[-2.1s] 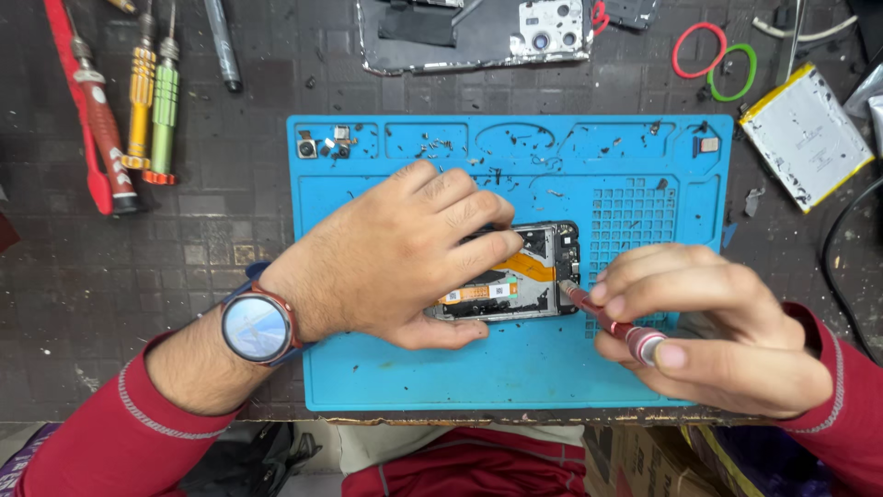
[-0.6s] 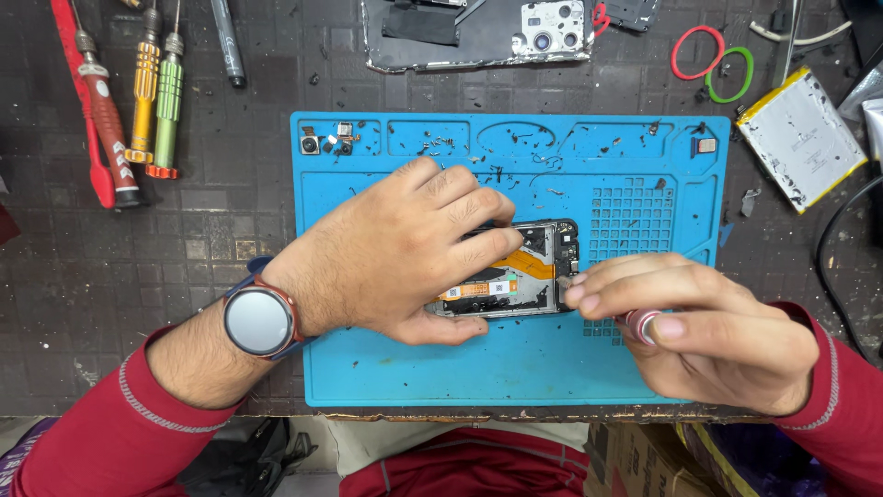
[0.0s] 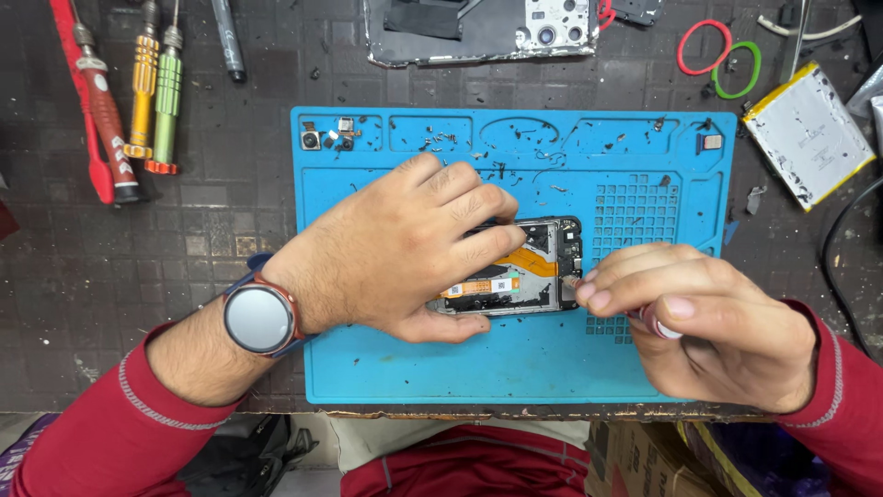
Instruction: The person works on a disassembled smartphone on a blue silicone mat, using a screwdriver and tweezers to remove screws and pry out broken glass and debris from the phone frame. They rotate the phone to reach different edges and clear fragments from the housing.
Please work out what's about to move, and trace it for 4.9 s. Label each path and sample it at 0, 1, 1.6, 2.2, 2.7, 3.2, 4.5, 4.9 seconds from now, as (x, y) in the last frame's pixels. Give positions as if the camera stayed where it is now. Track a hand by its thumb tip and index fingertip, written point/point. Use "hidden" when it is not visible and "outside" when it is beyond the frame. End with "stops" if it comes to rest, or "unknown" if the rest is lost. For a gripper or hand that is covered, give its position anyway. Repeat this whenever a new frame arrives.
red precision screwdriver: (643, 315) (622, 287) (638, 293) (674, 282) (716, 274) (727, 285) (671, 267) (657, 266)
left hand: (477, 326)/(504, 233) (512, 252)/(506, 225) (436, 124)/(436, 113) (434, 116)/(430, 105) (457, 150)/(458, 136) (458, 156)/(466, 131) (459, 152)/(456, 137) (462, 157)/(460, 142)
right hand: (637, 308)/(663, 293) (641, 309)/(715, 305) (654, 312)/(740, 316) (696, 290)/(781, 280) (675, 295)/(732, 261) (705, 285)/(786, 278) (676, 267)/(690, 246) (664, 261)/(672, 246)

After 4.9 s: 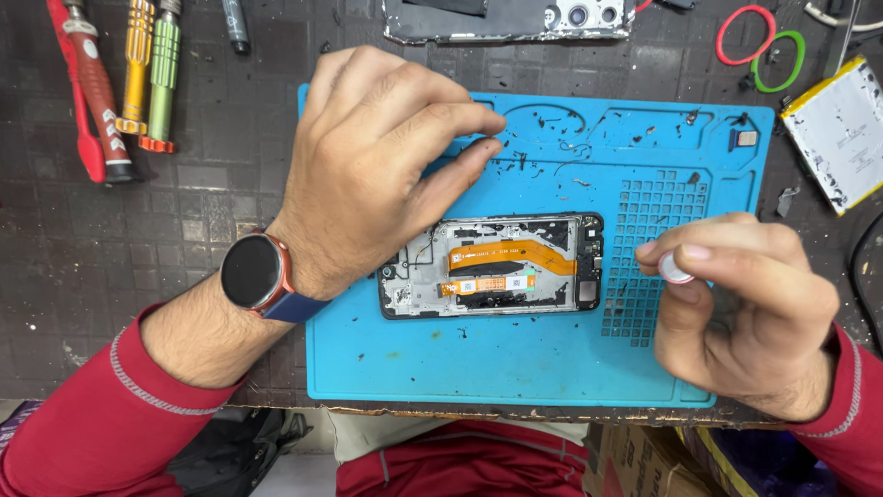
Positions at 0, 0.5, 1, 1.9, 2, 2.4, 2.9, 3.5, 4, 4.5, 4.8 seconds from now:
red precision screwdriver: (673, 266) (658, 271) (631, 272) hidden hidden hidden hidden hidden hidden hidden hidden
left hand: (477, 145)/(476, 130) (473, 144)/(476, 128) (474, 144)/(477, 126) (494, 148)/(501, 130) (495, 148)/(509, 127) (483, 137)/(505, 115) (443, 112)/(458, 93) (443, 111)/(450, 99) (417, 113)/(421, 108) (490, 126)/(493, 109) (489, 119)/(497, 102)
right hand: (680, 261)/(692, 247) (666, 257)/(674, 250) (652, 250)/(652, 249) (634, 254)/(635, 257) (640, 248)/(637, 250) (648, 240)/(644, 245) (632, 248)/(626, 248) (620, 252)/(620, 250) (625, 251)/(619, 252) (636, 251)/(631, 252) (630, 253)/(626, 258)

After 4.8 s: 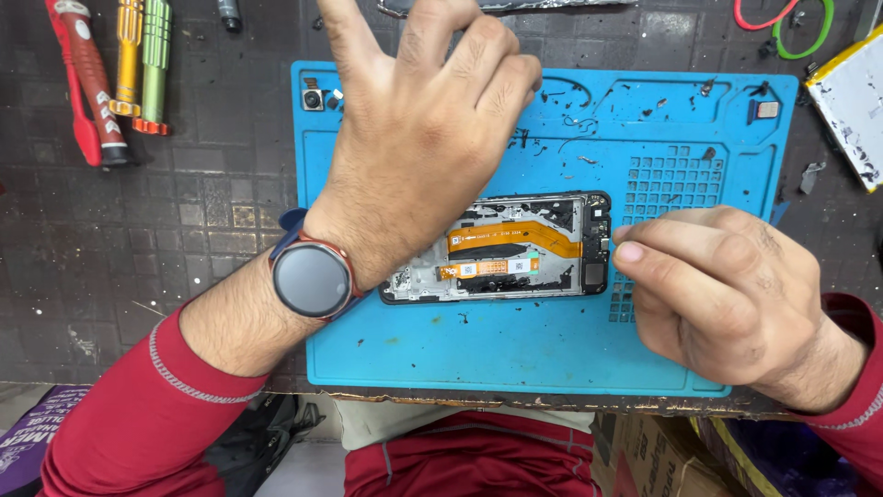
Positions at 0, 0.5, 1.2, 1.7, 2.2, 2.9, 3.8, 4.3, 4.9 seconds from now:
red precision screwdriver: hidden hidden (674, 212) (637, 233) (641, 247) (651, 235) (655, 240) (792, 136) (757, 133)
smartphone frame: (495, 248) (495, 248) (495, 248) (511, 257) (506, 288) (522, 291) (523, 288) (530, 288) (532, 282)
black loudspeaker module: (595, 264) (595, 264) (595, 264) (589, 246) (589, 242) (606, 225) (625, 207) (711, 142) (656, 95)
long orange flex cable: (516, 232) (516, 232) (516, 232) (526, 239) (544, 254) (533, 290) (531, 277) (537, 274) (537, 271)
left hand: (493, 99)/(501, 81) (511, 111)/(504, 85) (565, 321)/(526, 183) (547, 311)/(515, 190) (529, 266)/(501, 227) (557, 268)/(541, 239) (545, 262)/(522, 232) (547, 256)/(522, 229) (545, 248)/(523, 224)
right hand: (641, 237)/(635, 241) (641, 235)/(629, 239) (640, 208)/(656, 174) (581, 263)/(611, 213) (578, 265)/(619, 231) (595, 235)/(631, 214) (622, 224)/(654, 206) (754, 117)/(758, 85) (722, 113)/(750, 114)

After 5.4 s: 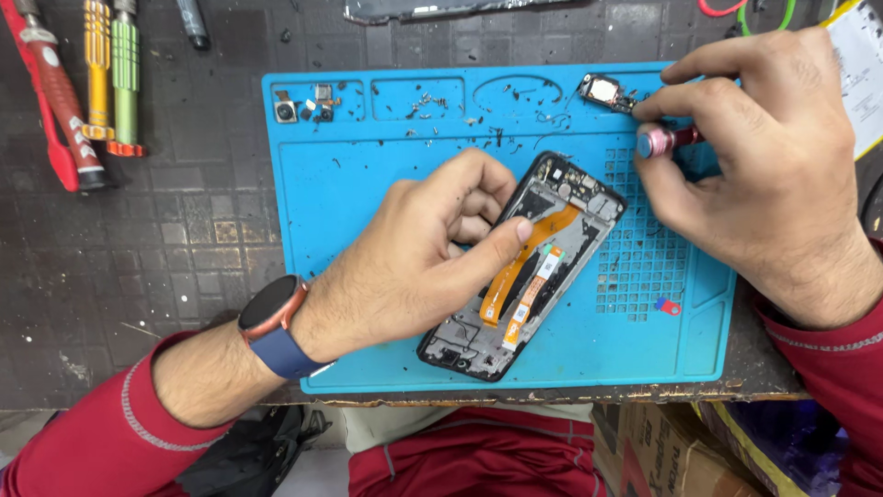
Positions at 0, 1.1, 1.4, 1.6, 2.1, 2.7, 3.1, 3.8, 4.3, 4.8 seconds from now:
red precision screwdriver: (679, 138) (675, 255) (653, 252) (649, 250) (673, 266) (699, 289) (722, 295) (763, 317) (809, 126) (843, 49)
smartphone frame: (523, 268) (544, 229) (541, 231) (542, 229) (546, 230) (513, 276) (512, 275) (498, 275) (509, 273) (513, 273)
long orange flex cable: (520, 255) (537, 212) (535, 214) (536, 214) (550, 225) (558, 282) (567, 276) (586, 277) (841, 8) hidden
left hand: (522, 228)/(512, 212) (494, 235)/(509, 128) (496, 232)/(509, 126) (499, 231)/(505, 116) (488, 240)/(487, 95) (502, 238)/(510, 161) (514, 198)/(510, 159) (499, 201)/(493, 164) (498, 206)/(501, 162) (492, 214)/(511, 156)
right hand: (674, 131)/(671, 125) (552, 290)/(585, 247) (531, 287)/(564, 239) (523, 298)/(553, 242) (575, 271)/(589, 268) (586, 322)/(622, 306) (604, 328)/(633, 307) (616, 347)/(659, 326) (786, 87)/(796, 74) (809, 57)/(810, 49)

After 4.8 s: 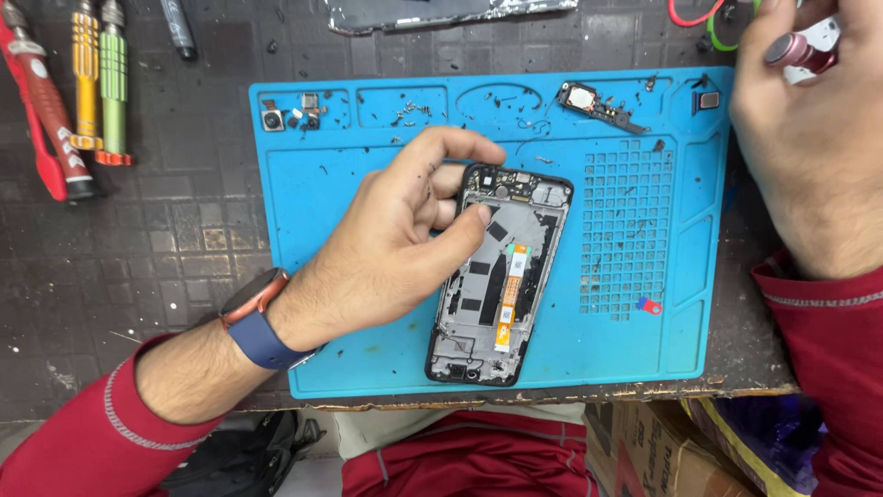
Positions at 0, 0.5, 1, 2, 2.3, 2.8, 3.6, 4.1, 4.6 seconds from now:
red precision screwdriver: (814, 55) (737, 211) (581, 325) (569, 297) (593, 313) (641, 320) (647, 304) hidden hidden
smartphone frame: (501, 276) (500, 237) (498, 171) (507, 162) (510, 162) (523, 175) (526, 187) (529, 200) (535, 218)
black and white antenna wires: hidden hidden (468, 220) (482, 220) (490, 223) (516, 225) (511, 153) (527, 166) (531, 203)
left hand: (479, 218)/(497, 162) (449, 185)/(446, 133) (413, 173)/(382, 104) (424, 156)/(409, 98) (445, 176)/(431, 88) (467, 180)/(461, 82) (457, 170)/(458, 95) (454, 189)/(459, 136) (464, 190)/(441, 122)
right hand: (782, 63)/(783, 56) (681, 176)/(705, 137) (532, 272)/(531, 249) (547, 245)/(555, 234) (569, 244)/(574, 240) (591, 263)/(614, 248) (554, 329)/(575, 286) (871, 42)/(863, 46) (835, 12)/(827, 23)

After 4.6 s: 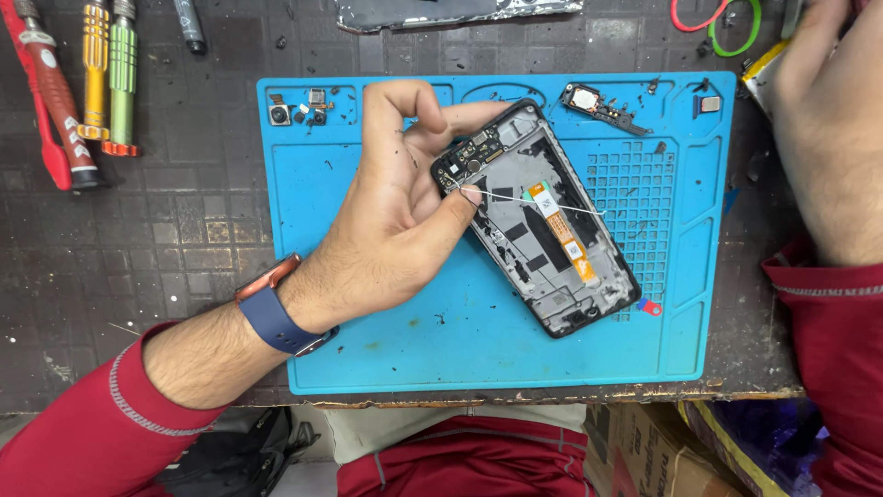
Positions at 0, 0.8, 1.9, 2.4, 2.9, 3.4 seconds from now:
smartphone frame: (537, 220) (517, 228) (507, 240) (506, 243) (518, 246) (545, 274)
black and white antenna wires: (533, 204) (527, 224) (579, 216) (637, 163) (735, 159) (652, 13)
left hand: (466, 191)/(445, 123) (493, 180)/(487, 94) (503, 199)/(512, 104) (490, 203)/(498, 115) (497, 210)/(505, 116) (514, 268)/(552, 135)
right hand: (832, 25)/(824, 35) (621, 138)/(597, 111) (519, 147)/(535, 141) (538, 130)/(560, 129) (633, 95)/(662, 86) (752, 36)/(785, 26)

